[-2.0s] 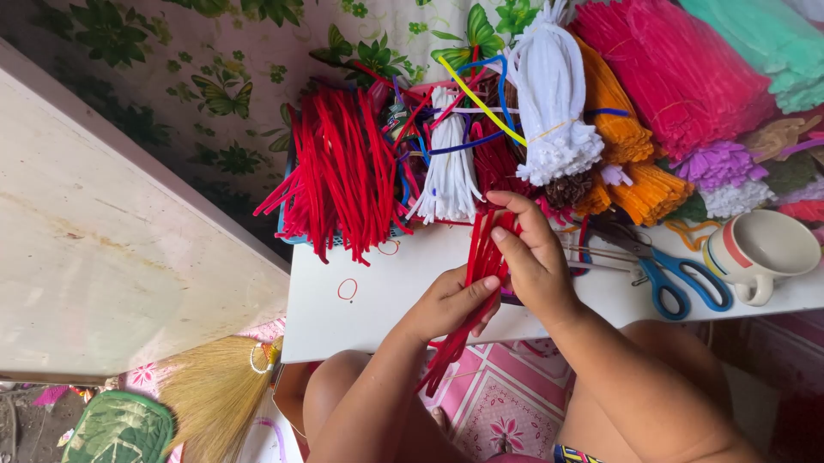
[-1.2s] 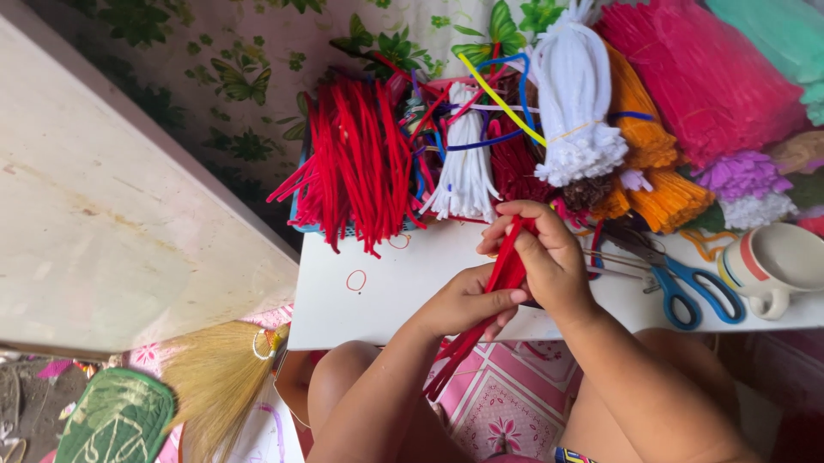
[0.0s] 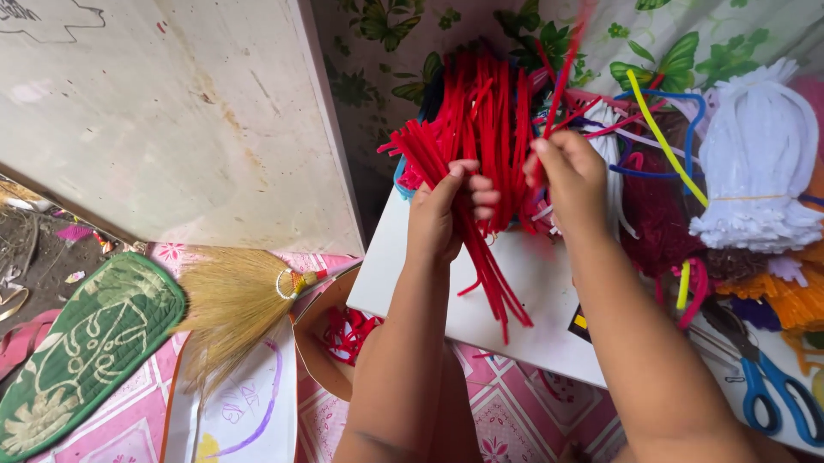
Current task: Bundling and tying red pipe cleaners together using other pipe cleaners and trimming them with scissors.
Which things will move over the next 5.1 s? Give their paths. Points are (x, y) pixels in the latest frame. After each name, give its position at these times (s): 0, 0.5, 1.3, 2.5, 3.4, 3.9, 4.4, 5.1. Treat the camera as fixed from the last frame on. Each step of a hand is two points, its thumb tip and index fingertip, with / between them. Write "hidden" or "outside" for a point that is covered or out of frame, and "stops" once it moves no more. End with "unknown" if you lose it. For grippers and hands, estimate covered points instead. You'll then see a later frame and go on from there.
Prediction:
bunch of red pipe cleaners: (461, 219) (523, 252) (609, 298) (690, 322) (684, 329) (613, 298) (590, 293) (590, 302)
long red pipe cleaner: (554, 116) (538, 263) hidden hidden hidden hidden hidden hidden
left hand: (457, 168)/(471, 166) (543, 210)/(557, 198) (640, 289)/(627, 307) (740, 325)/(716, 334) (726, 333)/(711, 352) (680, 325)/(680, 317) (660, 320)/(668, 308) (677, 331)/(687, 318)
right hand: (542, 139)/(538, 148) (551, 280)/(547, 279) (622, 271)/(667, 205) (764, 305)/(751, 302) (761, 333)/(723, 288) (746, 327)/(732, 324) (723, 324)/(725, 321) (780, 342)/(767, 291)

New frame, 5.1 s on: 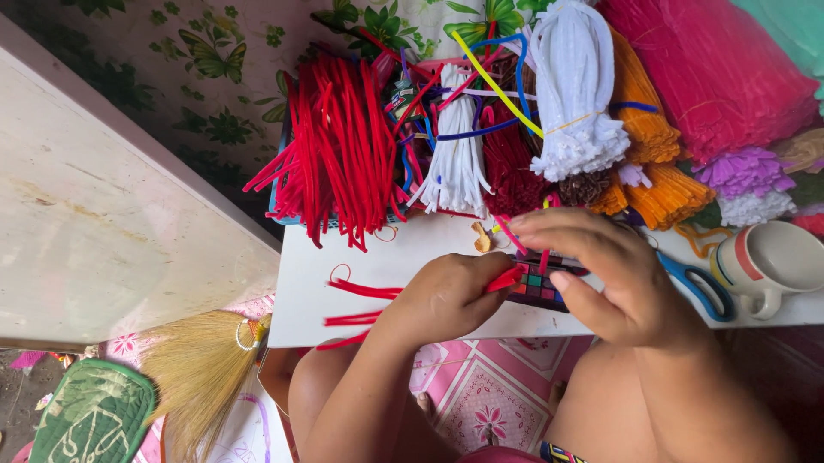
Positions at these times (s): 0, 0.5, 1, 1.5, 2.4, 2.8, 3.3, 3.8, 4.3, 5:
bunch of red pipe cleaners: (418, 298) (473, 319) (471, 351) (520, 301) (532, 291) (481, 195) (455, 243) (452, 261) (454, 269) (476, 292)
left hand: (501, 295)/(507, 279) (525, 306)/(538, 319) (533, 320)/(544, 341) (470, 333)/(467, 361) (430, 395)/(431, 395) (462, 311)/(455, 328) (481, 301)/(478, 302) (478, 309)/(466, 297) (488, 322)/(438, 274) (509, 318)/(481, 296)
right hand: (558, 283)/(529, 241) (554, 305)/(492, 274) (540, 322)/(500, 287) (668, 242)/(649, 227) (660, 213)/(648, 198) (564, 247)/(555, 244) (486, 301)/(476, 305) (478, 321)/(463, 327) (468, 325)/(460, 333) (488, 321)/(488, 319)

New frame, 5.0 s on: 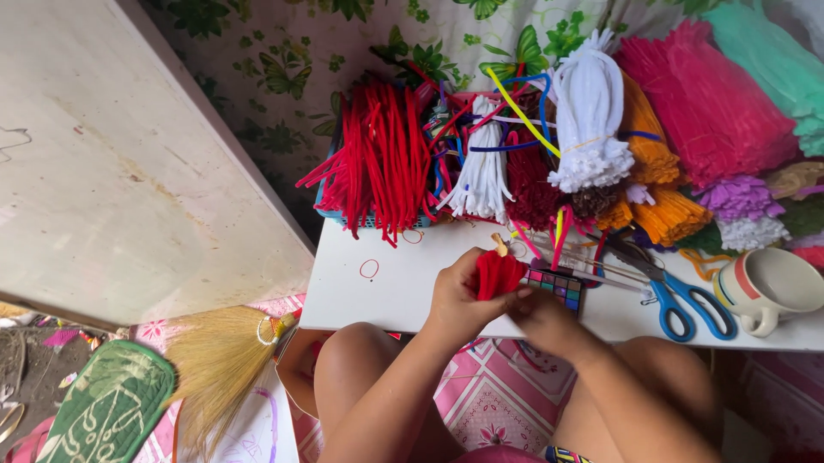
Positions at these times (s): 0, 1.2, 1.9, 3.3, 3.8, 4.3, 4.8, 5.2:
bunch of red pipe cleaners: (497, 277) (517, 310) (493, 305) (486, 331) (502, 344) (478, 319) (494, 335) (492, 336)
blue-handled scissors: (666, 284) (680, 286) (668, 400) (568, 415) (561, 408) (548, 425) (556, 405) (556, 406)
left hand: (527, 294)/(502, 274) (527, 334)/(518, 320) (499, 325)/(503, 311) (491, 359)/(493, 349) (505, 371)/(507, 363) (473, 300)/(480, 324) (495, 338)/(500, 342) (494, 341)/(492, 347)
right hand: (505, 307)/(505, 307) (686, 319)/(706, 308) outside/(660, 426) (599, 462)/outside outside outside outside outside

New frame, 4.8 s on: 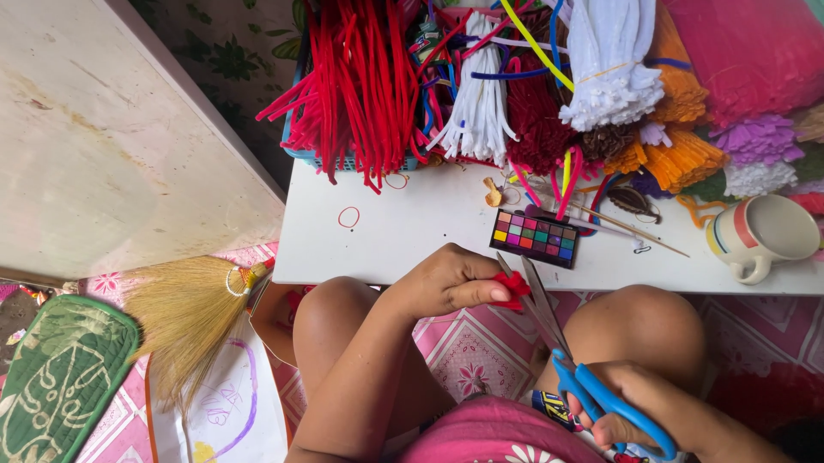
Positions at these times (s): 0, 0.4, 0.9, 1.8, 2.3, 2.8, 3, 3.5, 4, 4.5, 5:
bunch of red pipe cleaners: (502, 291) (500, 291) (504, 304) (509, 304) (427, 217) (456, 221) (440, 229) (436, 240) (382, 203) (419, 211) (409, 204)
blue-handled scissors: (564, 360) (562, 359) (565, 357) (601, 339) (634, 225) (629, 214) stops
short red pipe cleaner piece: hidden hidden hidden hidden hidden hidden hidden hidden (472, 202) (477, 213) (466, 220)
left hand: (505, 295)/(506, 297) (504, 297)/(497, 302) (508, 307)/(494, 307) (514, 333)/(482, 305) (427, 225)/(434, 215) (458, 238)/(456, 218) (446, 237)/(446, 225) (441, 252)/(442, 243) (389, 218)/(380, 207) (427, 223)/(425, 214) (411, 212)/(410, 203)
right hand: (593, 433)/(578, 417) (588, 431)/(587, 414) (601, 433)/(574, 406) (622, 401)/(619, 395) (649, 259)/(667, 245) (487, 196)/(475, 186) (478, 209)/(482, 216) (479, 228)/(468, 228) (529, 215)/(521, 205) (526, 216)/(520, 208) (517, 235)/(507, 232)

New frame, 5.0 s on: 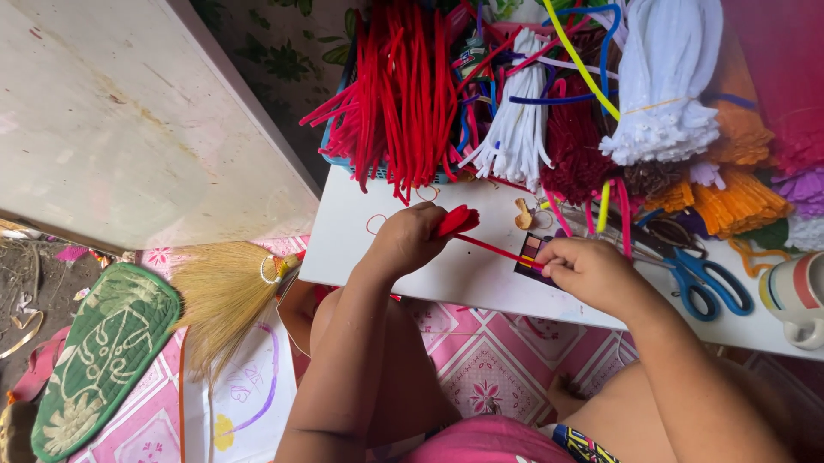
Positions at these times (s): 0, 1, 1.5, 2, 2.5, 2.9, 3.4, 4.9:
bunch of red pipe cleaners: (444, 228) (467, 249) (455, 249) (425, 260) (417, 260) (407, 235) (452, 265) (382, 276)
short red pipe cleaner piece: (500, 251) (496, 213) (488, 225) (462, 268) (456, 281) (463, 242) (464, 225) (464, 225)
short red pipe cleaner piece: hidden hidden hidden hidden hidden hidden (487, 251) (451, 282)
left hand: (445, 236)/(445, 226) (492, 245)/(486, 243) (481, 240)/(476, 232) (438, 257)/(455, 240) (438, 251)/(444, 246) (415, 212)/(420, 211) (480, 268)/(475, 267) (392, 279)/(396, 264)
right hand: (552, 272)/(542, 267) (507, 245)/(503, 240) (505, 253)/(503, 238) (487, 286)/(481, 265) (476, 303)/(472, 284) (480, 260)/(480, 252) (497, 249)/(494, 251) (498, 297)/(487, 298)

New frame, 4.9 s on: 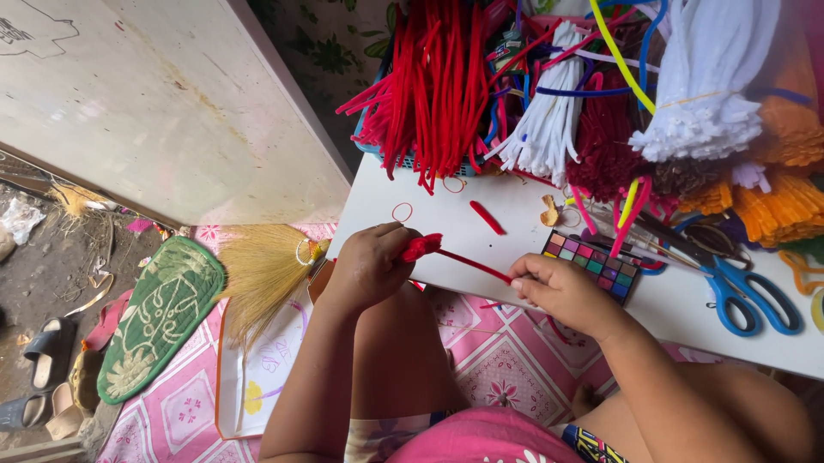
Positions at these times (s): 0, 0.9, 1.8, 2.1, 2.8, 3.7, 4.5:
bunch of red pipe cleaners: (406, 251) (488, 247) (458, 255) (453, 254) (459, 246) (474, 256) (416, 254)
short red pipe cleaner piece: (474, 265) (522, 206) (489, 267) (488, 267) (503, 212) stops
short red pipe cleaner piece: hidden hidden hidden hidden hidden (522, 238) (495, 275)
left hand: (415, 255)/(420, 241) (517, 236)/(511, 240) (471, 255)/(482, 237) (469, 243)/(474, 235) (478, 224)/(487, 224) (501, 244)/(500, 255) (462, 273)/(452, 259)
right hand: (521, 285)/(510, 285) (529, 237)/(526, 230) (505, 280)/(503, 262) (504, 282)/(502, 263) (516, 231)/(518, 219) (532, 236)/(528, 234) (533, 293)/(524, 288)

